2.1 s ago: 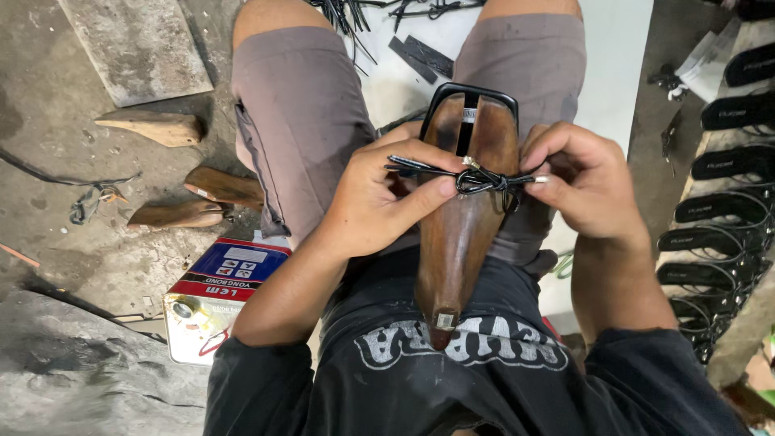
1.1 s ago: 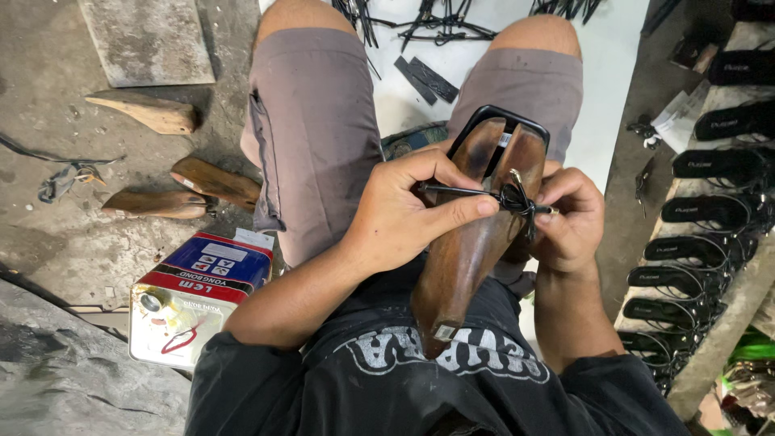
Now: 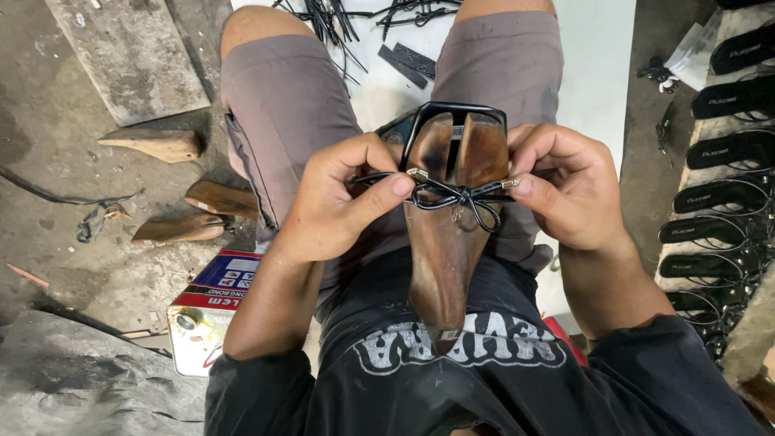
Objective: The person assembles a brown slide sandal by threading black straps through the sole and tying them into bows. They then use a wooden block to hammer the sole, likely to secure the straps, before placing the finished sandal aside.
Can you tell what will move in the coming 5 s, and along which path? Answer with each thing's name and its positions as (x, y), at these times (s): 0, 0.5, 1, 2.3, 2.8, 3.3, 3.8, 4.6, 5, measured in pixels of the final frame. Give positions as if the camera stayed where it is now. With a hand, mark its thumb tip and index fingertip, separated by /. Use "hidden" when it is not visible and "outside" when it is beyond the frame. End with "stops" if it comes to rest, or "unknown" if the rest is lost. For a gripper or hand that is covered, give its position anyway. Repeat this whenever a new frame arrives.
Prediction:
wooden shoe last with black sandal sole: (451, 220) (463, 232) (459, 248) (453, 243) (455, 241) (441, 230) (433, 235) (447, 236) (445, 213)
black bow strap with metal tips: (465, 196) (481, 202) (492, 217) (482, 201) (484, 201) (462, 202) (440, 219) (449, 225) (452, 174)
left hand: (407, 183)/(391, 190) (405, 184)/(410, 174) (397, 196)/(397, 181) (383, 180)/(396, 172) (399, 177)/(414, 165) (390, 206)/(387, 146) (408, 220)/(402, 193) (423, 216)/(418, 192) (415, 174)/(416, 133)
right hand: (517, 185)/(523, 175) (536, 185)/(547, 181) (551, 198)/(564, 181) (541, 182)/(556, 172) (529, 182)/(547, 175) (512, 186)/(525, 174) (501, 200)/(515, 183) (529, 201)/(499, 191) (521, 160)/(491, 157)

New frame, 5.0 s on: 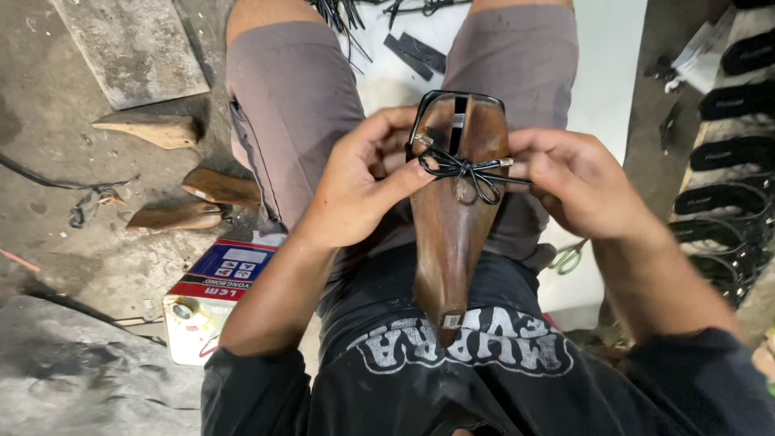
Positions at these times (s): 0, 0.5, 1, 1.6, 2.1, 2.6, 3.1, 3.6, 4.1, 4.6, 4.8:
wooden shoe last with black sandal sole: (455, 208) (461, 206) (445, 225) (396, 301) (408, 306) (492, 230) (488, 260) (471, 265) (482, 224) (486, 209) (485, 211)
black bow strap with metal tips: (465, 168) (475, 175) (451, 216) (414, 331) (490, 319) (507, 215) (562, 196) (546, 207) (530, 179) (516, 155) (517, 158)
left hand: (428, 167)/(430, 125) (411, 196)/(395, 197) (397, 226)/(381, 218) (370, 258)/(349, 253) (377, 298)/(350, 273) (456, 227)/(435, 213) (461, 190)/(474, 186) (473, 199)/(460, 173) (478, 177)/(463, 137) (434, 192)/(512, 207) (464, 256)/(478, 210)
right hand: (537, 157)/(505, 154) (554, 184)/(543, 176) (533, 224)/(520, 211) (507, 281)/(509, 257) (525, 311)/(501, 280) (577, 150)/(514, 176) (550, 133)/(541, 137) (539, 158)/(539, 161) (503, 93)/(511, 105) (461, 81)/(476, 106) (461, 88)/(483, 107)

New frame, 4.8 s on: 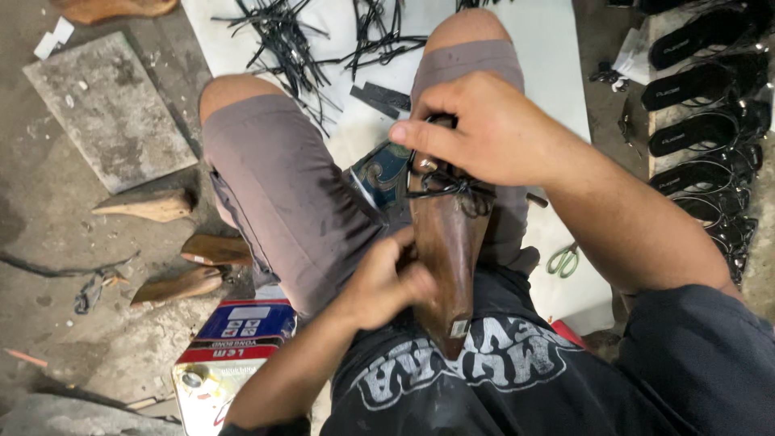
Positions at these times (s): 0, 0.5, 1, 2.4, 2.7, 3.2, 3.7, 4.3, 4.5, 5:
wooden shoe last with black sandal sole: (446, 236) (415, 217) (295, 129) (278, 165) (329, 183) (528, 263) (519, 277) stops
black bow strap with metal tips: (463, 185) (424, 163) (256, 67) (224, 104) (281, 133) (554, 251) (567, 257) stops
black bow strap with metal tips: hidden hidden hidden (381, 151) (388, 129) (397, 131) (392, 131) (408, 136) (418, 132) (441, 107)
left hand: (432, 280)/(443, 236) (411, 273)/(400, 224) (264, 179)/(288, 155) (256, 177)/(283, 165) (333, 213)/(325, 195) (517, 333)/(470, 246) (383, 150)/(368, 117) (338, 147)/(335, 154) (336, 142)/(327, 140) (372, 96)/(382, 101)
right hand: (398, 137)/(423, 149) (471, 81)/(472, 39) (443, 232)/(458, 186) (414, 143)/(417, 135) (420, 125)/(423, 120) (432, 124)/(429, 113) (433, 126)/(433, 123) (438, 129)/(440, 130) (443, 127)/(446, 129) (462, 118)/(458, 118)

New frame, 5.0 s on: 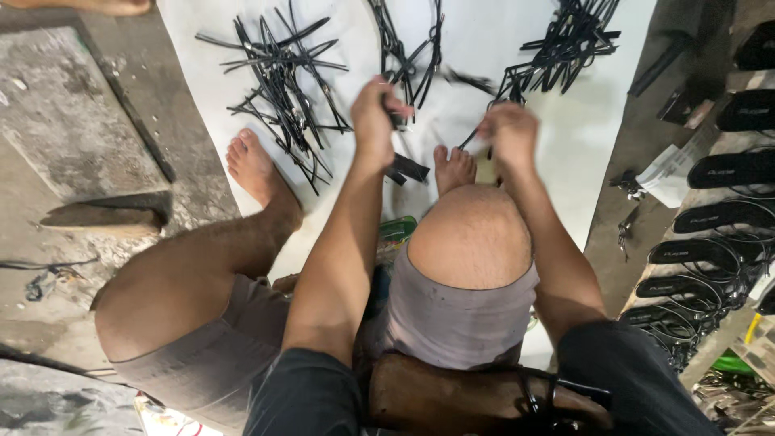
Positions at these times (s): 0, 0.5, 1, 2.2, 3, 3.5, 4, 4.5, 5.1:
wooden shoe last with black sandal sole: (484, 397) (484, 397) (466, 388) (471, 395) (452, 393) (475, 388) stops
black bow strap with metal tips: (533, 409) (533, 409) (507, 398) (499, 416) (478, 432) outside stops
black bow strap with metal tips: (472, 82) (607, 65) (666, 235) (526, 421) (592, 383) outside outside outside outside
left hand: (379, 73)/(392, 77) (442, 121)/(418, 110) (419, 381)/(413, 367) outside/(478, 426) outside/(440, 420) outside outside outside outside
right hand: (495, 108)/(490, 105) (583, 126)/(584, 123) (609, 308)/(603, 297) outside/(565, 434) (590, 424)/(596, 407) outside outside outside outside

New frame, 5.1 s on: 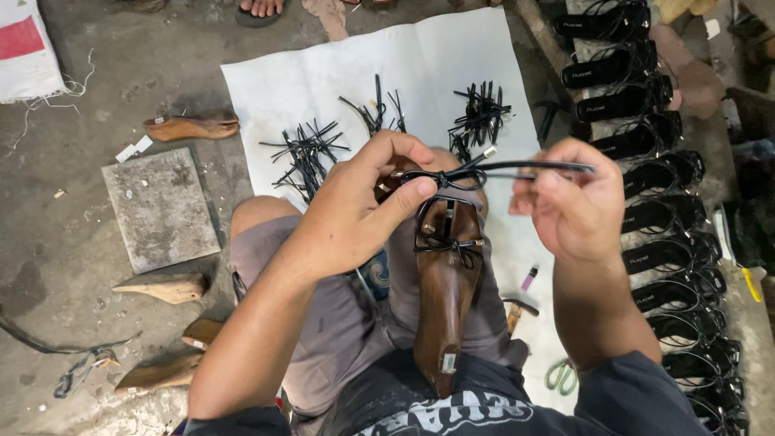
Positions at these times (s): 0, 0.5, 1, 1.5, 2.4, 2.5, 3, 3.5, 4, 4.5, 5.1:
wooden shoe last with black sandal sole: (446, 291) (446, 291) (446, 291) (446, 291) (446, 291) (446, 291) (446, 291) (446, 291) (446, 291) (446, 291) (460, 279)
black bow strap with metal tips: (443, 178) (467, 258) (463, 297) (450, 272) (434, 258) (433, 257) (434, 250) (427, 278) (465, 293) (467, 326) (465, 324)
left hand: (432, 184)/(426, 155) (453, 260)/(444, 234) (400, 304)/(398, 281) (454, 291)/(447, 264) (441, 265)/(440, 267) (439, 265)/(439, 267) (436, 261)/(439, 266) (394, 268)/(404, 248) (398, 295)/(400, 291) (405, 314)/(402, 310) (422, 316)/(419, 313)
right hand: (546, 177)/(546, 169) (508, 265)/(498, 258) (498, 310)/(488, 307) (486, 295)/(482, 286) (502, 291)/(501, 285) (508, 284)/(505, 289) (500, 279)/(502, 296) (509, 303)/(505, 288) (524, 308)/(511, 301) (502, 322)/(501, 321) (487, 327)/(490, 322)

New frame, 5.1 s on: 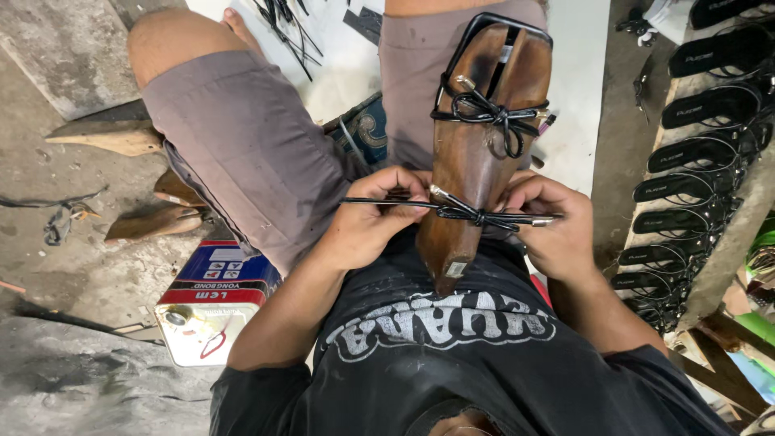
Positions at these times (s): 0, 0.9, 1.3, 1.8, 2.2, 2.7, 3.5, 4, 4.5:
wooden shoe last with black sandal sole: (482, 155) (300, 276) (276, 332) (317, 370) (439, 182) (491, 203) (492, 255) (382, 172) (379, 176)
black bow strap with metal tips: (499, 115) (273, 271) (325, 323) (391, 207) (434, 131) (512, 141) (522, 219) (365, 127) (348, 135)
black bow strap with metal tips: (480, 218) (315, 357) (339, 408) (421, 303) (476, 234) (517, 243) (549, 295) (408, 218) (358, 228)
left hand: (425, 210)/(422, 204) (309, 303)/(337, 267) (324, 318)/(329, 300) (328, 328)/(321, 315) (397, 242)/(394, 234) (405, 242)/(428, 243) (441, 271)/(474, 211) (395, 247)/(377, 149) (324, 193)/(359, 165)
right hand: (506, 218)/(511, 212) (440, 291)/(437, 280) (430, 301)/(426, 282) (415, 340)/(390, 297) (479, 95)/(446, 63) (569, 52)/(516, 56) (641, 199)/(536, 182) (457, 168)/(453, 133) (460, 208)/(454, 198)

